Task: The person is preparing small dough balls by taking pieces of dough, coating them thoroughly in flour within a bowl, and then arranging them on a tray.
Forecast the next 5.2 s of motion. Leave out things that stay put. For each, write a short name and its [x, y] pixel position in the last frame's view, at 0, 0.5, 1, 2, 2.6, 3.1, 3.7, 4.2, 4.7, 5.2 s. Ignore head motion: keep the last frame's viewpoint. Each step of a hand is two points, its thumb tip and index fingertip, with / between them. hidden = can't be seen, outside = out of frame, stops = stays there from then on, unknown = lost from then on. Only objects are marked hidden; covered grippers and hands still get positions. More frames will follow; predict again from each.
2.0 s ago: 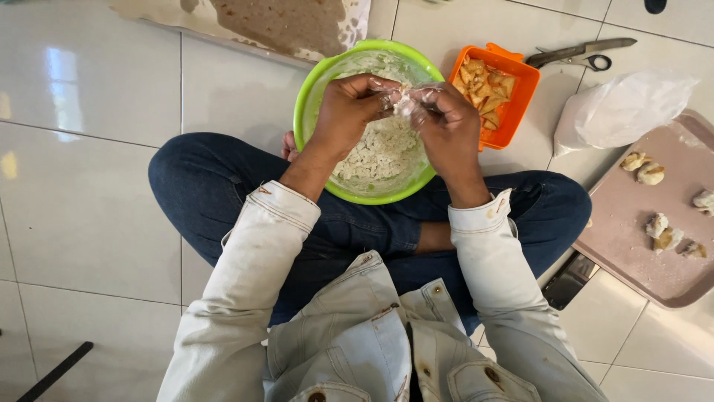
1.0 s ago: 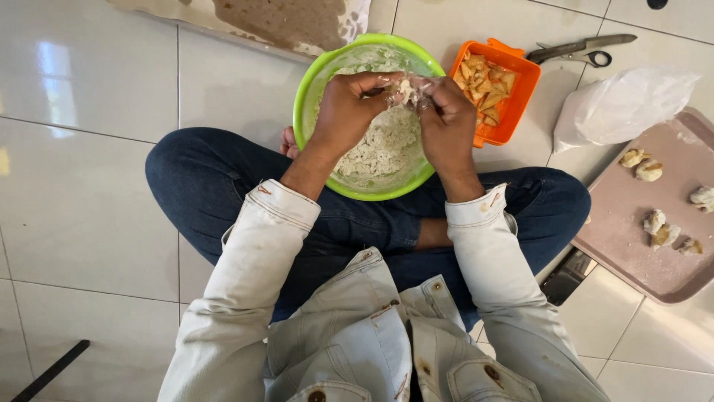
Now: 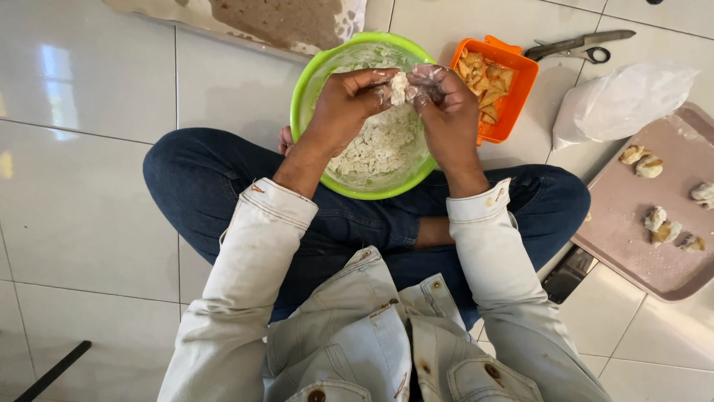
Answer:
small floured dough ball: [399, 88] [405, 89] [406, 94] [408, 97] [407, 98] [393, 85] [652, 147] [656, 202] stops
left hand: [394, 94]/[397, 72] [393, 99]/[402, 68] [396, 91]/[401, 81] [398, 104]/[403, 85] [400, 103]/[404, 88] [394, 94]/[391, 77] [363, 68]/[362, 38] [375, 95]/[387, 80] [385, 93]/[386, 69] [387, 91]/[387, 69]
right hand: [414, 95]/[416, 68] [413, 94]/[409, 82] [403, 106]/[404, 79] [410, 108]/[413, 81] [406, 110]/[405, 92] [409, 111]/[410, 68] [644, 152]/[656, 160] [698, 209]/[711, 204] [478, 97]/[489, 75] [466, 74]/[476, 69]

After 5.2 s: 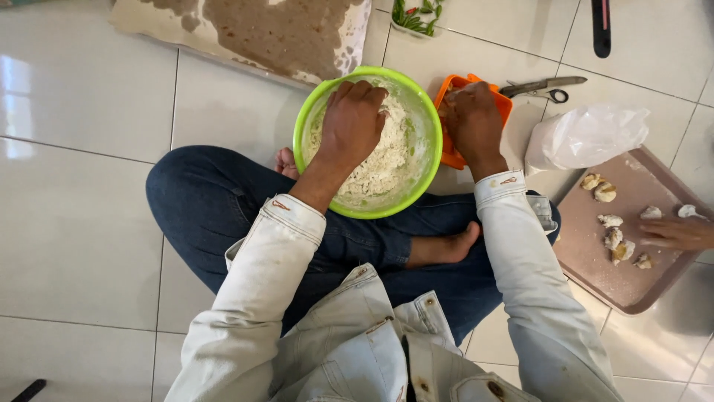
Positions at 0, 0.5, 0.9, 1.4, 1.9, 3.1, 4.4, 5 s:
floured dough ball with filling: hidden hidden [487, 94] [392, 111] [387, 105] [400, 115] [393, 116] [392, 121]
left hand: [382, 116]/[383, 96] [380, 119]/[381, 100] [399, 116]/[396, 98] [398, 112]/[400, 99] [388, 105]/[395, 87] [378, 115]/[377, 107] [375, 116]/[386, 103] [385, 116]/[391, 103]
right hand: [449, 104]/[458, 101] [451, 100]/[460, 102] [484, 97]/[478, 97] [400, 111]/[406, 92] [391, 115]/[399, 95] [402, 120]/[411, 104] [396, 123]/[402, 115] [401, 122]/[415, 98]

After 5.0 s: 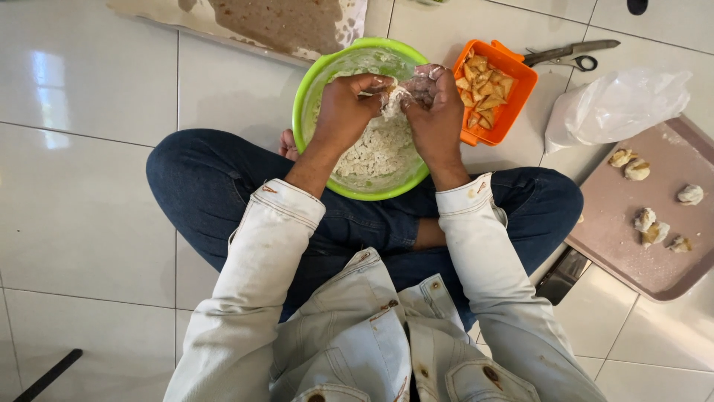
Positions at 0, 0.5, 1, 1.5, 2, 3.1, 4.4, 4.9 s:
floured dough ball with filling: [394, 99] [390, 97] [388, 90] [387, 93] [388, 98] [387, 82] [381, 86] [385, 91]
left hand: [386, 94]/[392, 80] [388, 91]/[388, 77] [375, 87]/[379, 69] [374, 96]/[382, 76] [372, 98]/[386, 80] [379, 89]/[388, 55] [367, 86]/[377, 61] [384, 89]/[381, 73]
right hand: [403, 101]/[417, 73] [403, 100]/[396, 89] [399, 107]/[392, 78] [397, 104]/[394, 96] [399, 105]/[398, 80] [396, 104]/[402, 78] [404, 102]/[394, 81] [413, 100]/[401, 76]

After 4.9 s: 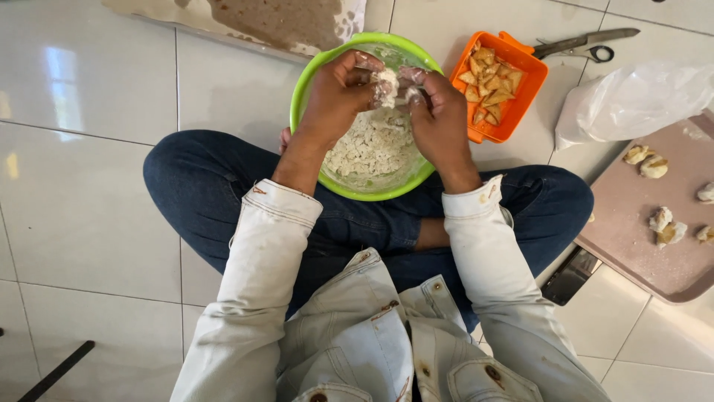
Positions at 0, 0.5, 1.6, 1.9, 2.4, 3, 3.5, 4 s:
floured dough ball with filling: [386, 87] [382, 94] [401, 87] [393, 90] [397, 88] [395, 93] [392, 92] [389, 84]
left hand: [385, 86]/[382, 69] [375, 95]/[376, 78] [376, 94]/[390, 67] [380, 102]/[393, 69] [379, 91]/[386, 66] [381, 95]/[385, 81] [393, 105]/[397, 78] [381, 88]/[389, 62]
right hand: [416, 97]/[403, 71] [399, 111]/[395, 91] [402, 101]/[407, 57] [404, 104]/[393, 71] [397, 106]/[411, 65] [411, 102]/[401, 79] [394, 119]/[401, 63] [405, 106]/[410, 109]

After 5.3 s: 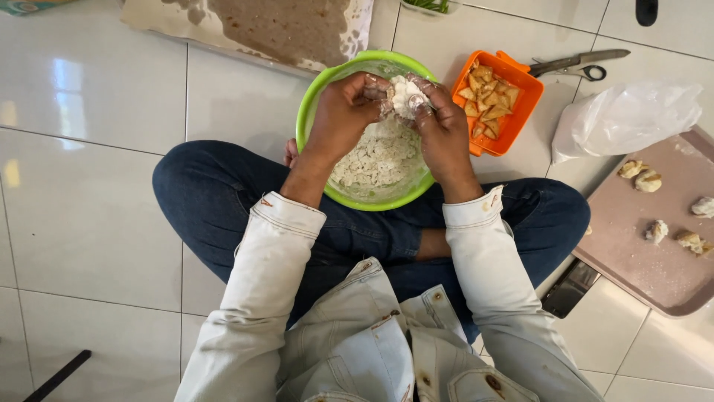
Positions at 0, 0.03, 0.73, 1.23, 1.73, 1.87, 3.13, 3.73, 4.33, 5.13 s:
floured dough ball with filling: [406, 96] [406, 96] [412, 100] [604, 140] [685, 257] [667, 255] hidden hidden hidden hidden
floured dough ball with filling: hidden hidden hidden hidden hidden hidden hidden [414, 110] [418, 103] [386, 87]
left hand: [385, 106]/[391, 89] [386, 104]/[391, 88] [396, 101]/[399, 90] [394, 98]/[397, 78] [365, 84]/[375, 61] [368, 82]/[377, 63] [385, 106]/[395, 90] [409, 113]/[409, 101] [403, 105]/[411, 99] [379, 93]/[378, 93]
right hand: [417, 106]/[413, 80] [417, 105]/[413, 80] [415, 108]/[416, 83] [589, 161]/[613, 138] [669, 258]/[681, 249] [648, 249]/[669, 252] [504, 118]/[506, 108] [423, 122]/[422, 108] [425, 108]/[424, 99] [402, 128]/[400, 123]

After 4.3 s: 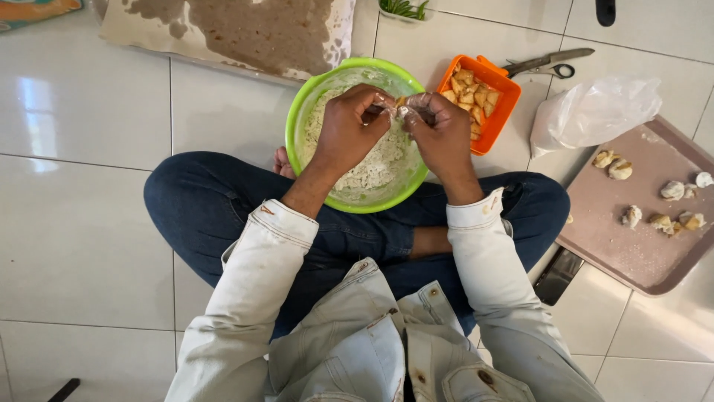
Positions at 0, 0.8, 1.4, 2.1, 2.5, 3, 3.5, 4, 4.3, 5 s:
floured dough ball with filling: [400, 106] [369, 92] [380, 111] [384, 110] [377, 106] [339, 72] [352, 95] [381, 118] stops
left hand: [386, 108]/[394, 102] [362, 98]/[361, 98] [367, 110]/[367, 109] [378, 110]/[377, 107] [372, 112]/[369, 94] [338, 77]/[329, 60] [345, 103]/[349, 82] [360, 123]/[369, 106] [366, 119]/[370, 101] [367, 117]/[376, 102]
right hand: [407, 110]/[406, 101] [386, 131]/[384, 126] [387, 117]/[384, 102] [393, 112]/[394, 103] [398, 111]/[398, 102] [381, 133]/[385, 125] [383, 136]/[376, 124] [398, 134]/[385, 102] [394, 135]/[390, 116] [394, 126]/[394, 118]

